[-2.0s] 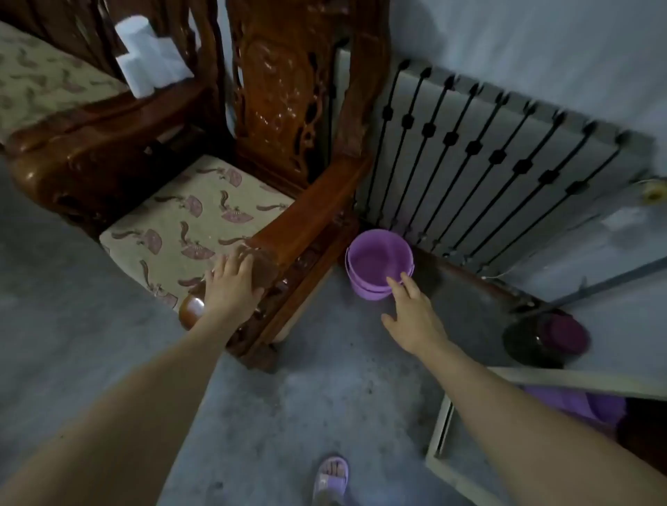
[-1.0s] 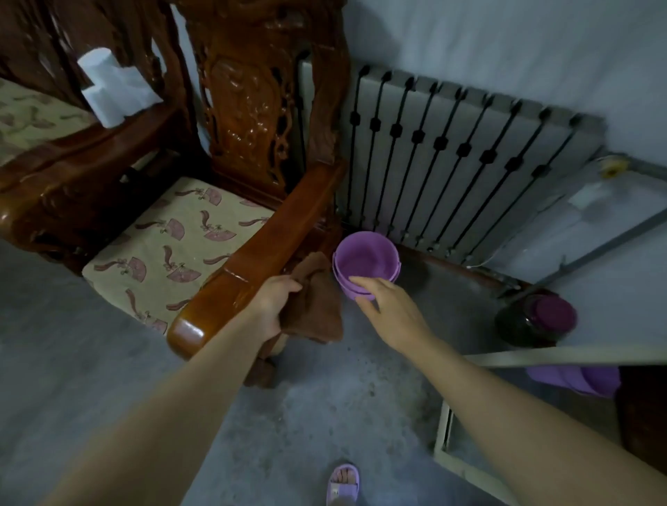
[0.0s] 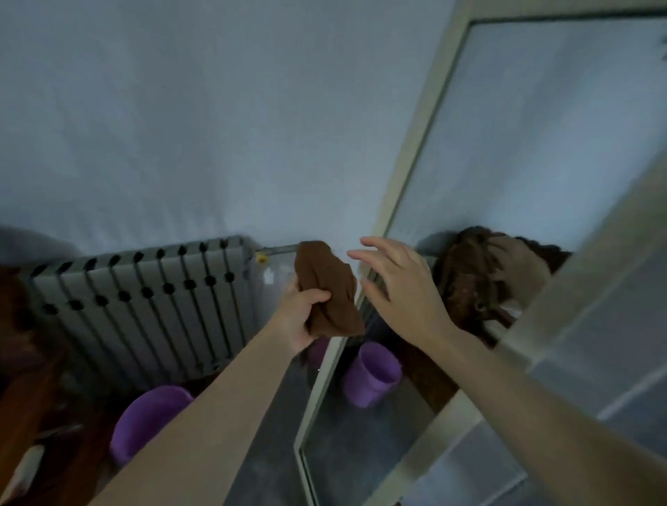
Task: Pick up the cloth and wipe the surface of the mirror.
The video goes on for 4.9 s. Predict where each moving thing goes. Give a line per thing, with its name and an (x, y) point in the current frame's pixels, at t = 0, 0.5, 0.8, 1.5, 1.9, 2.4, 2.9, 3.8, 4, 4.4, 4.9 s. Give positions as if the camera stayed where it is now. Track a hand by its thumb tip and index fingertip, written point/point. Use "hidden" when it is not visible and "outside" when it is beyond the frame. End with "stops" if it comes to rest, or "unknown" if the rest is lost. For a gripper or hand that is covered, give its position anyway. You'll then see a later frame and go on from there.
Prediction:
brown cloth: (328, 287) (416, 175) (508, 60) (566, 97) (471, 78) (599, 130) (449, 144) (443, 179) (434, 189) (531, 248) (417, 217)
full-length mirror with cream frame: (479, 276) (479, 276) (479, 276) (482, 231) (487, 223) (468, 242) (462, 249) (447, 247) (444, 260) (440, 268) (457, 263)
left hand: (328, 295)/(322, 264) (412, 194)/(417, 144) (498, 113)/(497, 46) (548, 100)/(570, 57) (466, 79)/(464, 46) (576, 149)/(621, 93) (448, 154)/(442, 117) (442, 191)/(437, 156) (436, 200)/(423, 169) (540, 283)/(553, 236) (410, 231)/(409, 199)
right hand: (367, 278)/(353, 252) (546, 173)/(527, 131) outside (653, 167)/outside (648, 165)/outside (647, 162)/outside (643, 170)/outside (651, 169)/outside (627, 209)/(636, 201) (604, 239)/(585, 250) (606, 241)/(591, 250)

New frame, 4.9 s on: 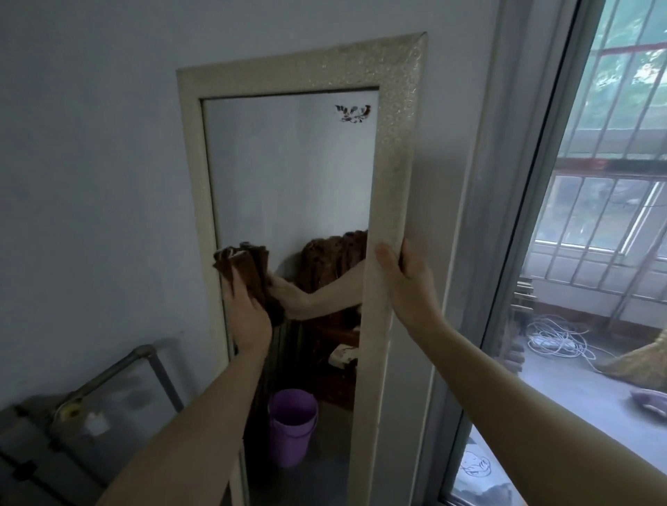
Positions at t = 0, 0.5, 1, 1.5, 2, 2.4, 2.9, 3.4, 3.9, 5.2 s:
brown cloth: (244, 273) (336, 298) (271, 303) (248, 320) (338, 353) (239, 342) (337, 381) (245, 379) (334, 414) (250, 430)
full-length mirror with cream frame: (297, 308) (301, 335) (306, 353) (306, 406) (300, 420) (304, 418) (302, 421) (305, 430) (303, 438) (302, 449)
left hand: (245, 289)/(227, 260) (346, 315)/(331, 284) (272, 317)/(258, 290) (256, 329)/(241, 304) (332, 363)/(336, 338) (245, 351)/(235, 327) (339, 391)/(348, 372) (250, 389)/(237, 368) (331, 425)/(335, 409) (254, 442)/(244, 421)
right hand: (380, 243)/(375, 251) (376, 298)/(361, 306) (364, 347)/(361, 361) (371, 375)/(365, 373) (367, 387)/(357, 380) (367, 383)/(360, 387) (370, 385)/(360, 381) (362, 401)/(364, 419) (358, 424)/(350, 415) (356, 441)/(355, 420)

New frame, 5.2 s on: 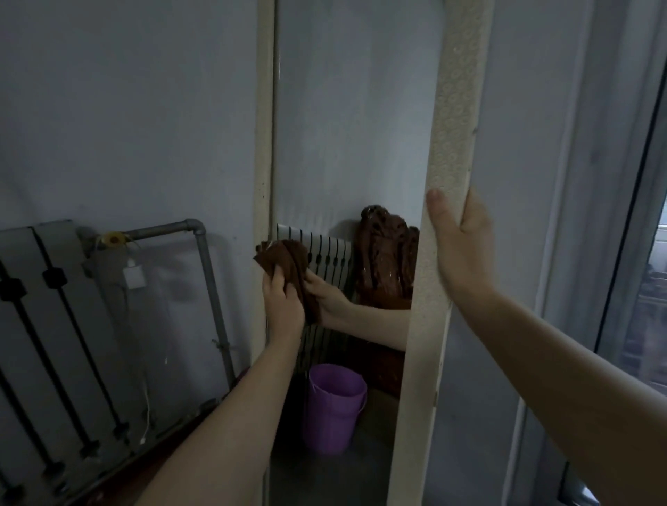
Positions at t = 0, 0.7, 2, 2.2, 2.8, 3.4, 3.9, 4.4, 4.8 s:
brown cloth: (283, 267) (330, 293) (284, 358) (338, 393) (290, 394) (376, 459) (282, 417) (361, 499) (293, 449)
full-length mirror with cream frame: (349, 219) (345, 263) (345, 288) (344, 297) (345, 309) (343, 321) (348, 328) (341, 337) (342, 354)
left hand: (287, 281)/(278, 257) (331, 323)/(328, 284) (293, 370)/(278, 347) (353, 415)/(340, 380) (296, 414)/(284, 388) (391, 490)/(388, 449) (287, 443)/(275, 413) outside/(370, 487) (298, 469)/(286, 450)
right hand: (437, 187)/(433, 184) (414, 274)/(415, 271) (422, 273)/(415, 272) (416, 329)/(410, 327) (420, 348)/(406, 349) (423, 351)/(408, 351) (397, 431)/(405, 410) (382, 500)/(391, 472) (387, 499)/(392, 474)

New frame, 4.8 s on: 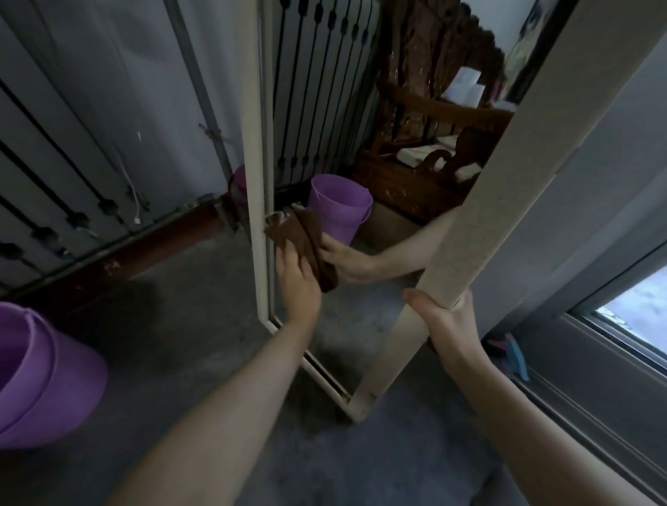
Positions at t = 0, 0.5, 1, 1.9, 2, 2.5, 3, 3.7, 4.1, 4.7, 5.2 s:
brown cloth: (297, 240) (334, 283) (306, 250) (343, 326) (323, 309) (291, 300) (321, 336) (280, 311) (311, 351) (353, 354) (355, 296)
full-length mirror with cream frame: (375, 120) (367, 152) (382, 160) (355, 202) (355, 210) (347, 228) (347, 233) (373, 214) (376, 207) (382, 174) (396, 70)
left hand: (302, 259)/(289, 240) (351, 302)/(336, 278) (318, 260)/(297, 247) (360, 346)/(344, 328) (337, 323)/(322, 308) (307, 312)/(291, 297) (329, 347)/(317, 336) (284, 320)/(265, 313) (314, 351)/(308, 347) (351, 328)/(353, 329) (353, 273)/(371, 279)
right hand: (405, 292)/(416, 271) (403, 294)/(429, 280) (405, 291)/(417, 268) (383, 331)/(395, 318) (387, 333)/(395, 320) (386, 330)/(402, 316) (387, 331)/(398, 325) (388, 332)/(404, 314) (388, 335)/(396, 322) (394, 336)/(389, 317) (390, 342)/(407, 314)

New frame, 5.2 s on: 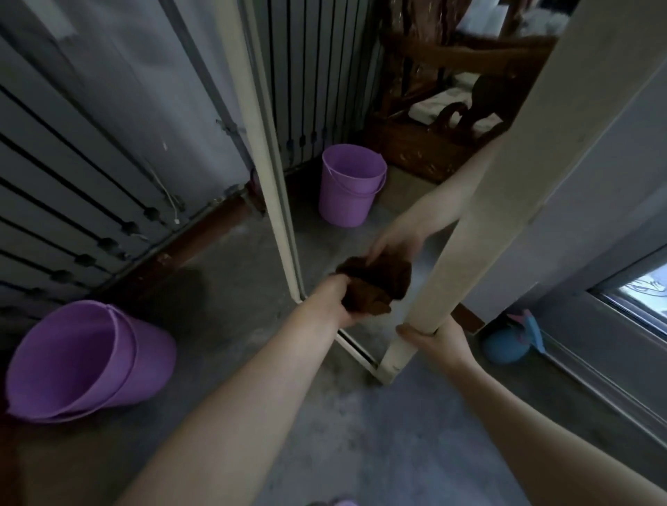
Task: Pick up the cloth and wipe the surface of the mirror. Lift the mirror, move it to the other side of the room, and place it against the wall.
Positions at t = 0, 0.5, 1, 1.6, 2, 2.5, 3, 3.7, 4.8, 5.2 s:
brown cloth: (365, 295) (313, 237) hidden hidden hidden hidden hidden hidden hidden hidden
full-length mirror with cream frame: (375, 120) outside outside outside outside outside outside outside hidden hidden
left hand: (365, 270)/(382, 273) (290, 236)/(320, 228) outside/(69, 222) unknown
right hand: (398, 332)/(416, 304) (484, 354)/(479, 328) (493, 299)/(445, 395) unknown

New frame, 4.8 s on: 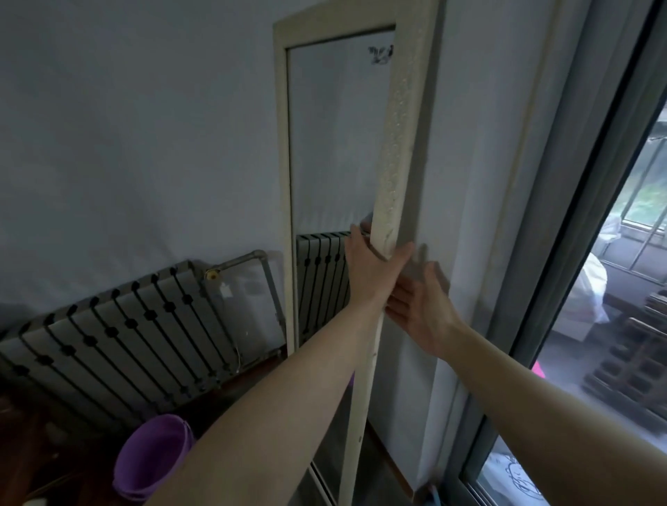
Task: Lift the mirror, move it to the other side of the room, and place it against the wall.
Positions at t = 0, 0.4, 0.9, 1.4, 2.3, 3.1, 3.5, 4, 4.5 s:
full-length mirror with cream frame: (336, 256) (294, 266) (221, 291) (198, 280) (146, 273) (136, 275) (115, 288) (112, 288) (105, 286)
left hand: (413, 242)/(361, 225) (338, 264)/(320, 229) (234, 270)/(225, 248) (171, 256)/(170, 238) (47, 274)/(57, 260) (2, 286)/(22, 278) outside (38, 333)/(20, 343) (61, 348)/(36, 357)
right hand: (428, 260)/(382, 273) (390, 270)/(342, 288) (329, 263)/(301, 279) (265, 249)/(251, 264) (201, 248)/(208, 250) (189, 253)/(218, 245) (173, 264)/(193, 247) (167, 262)/(176, 253) (169, 265)/(181, 265)

